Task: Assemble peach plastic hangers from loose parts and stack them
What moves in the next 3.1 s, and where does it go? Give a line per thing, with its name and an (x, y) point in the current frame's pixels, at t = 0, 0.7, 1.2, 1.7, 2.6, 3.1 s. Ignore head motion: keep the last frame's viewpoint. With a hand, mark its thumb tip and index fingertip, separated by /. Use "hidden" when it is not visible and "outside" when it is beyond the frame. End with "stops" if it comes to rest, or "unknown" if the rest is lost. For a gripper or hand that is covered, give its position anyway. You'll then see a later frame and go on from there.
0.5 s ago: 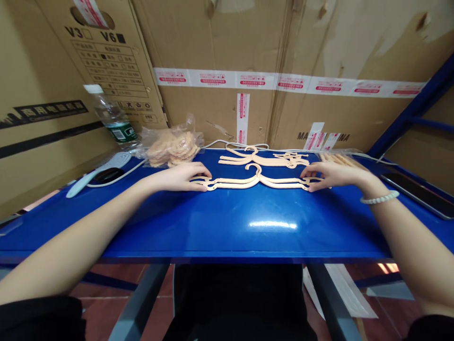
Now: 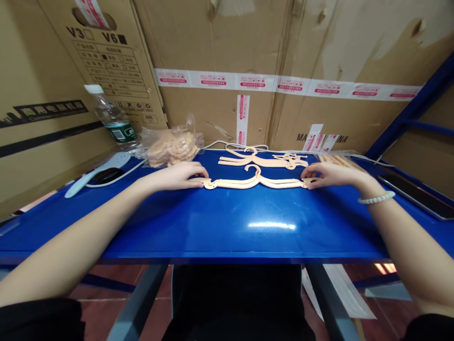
left hand: (207, 184)/(207, 181) (198, 178)/(193, 181) (199, 176)/(195, 178) (200, 176)/(196, 177) (230, 209)/(216, 212) (229, 209)/(214, 211)
right hand: (307, 187)/(302, 181) (312, 182)/(312, 182) (313, 180)/(316, 181) (317, 180)/(316, 178) (308, 166)/(309, 167) (292, 177)/(293, 173)

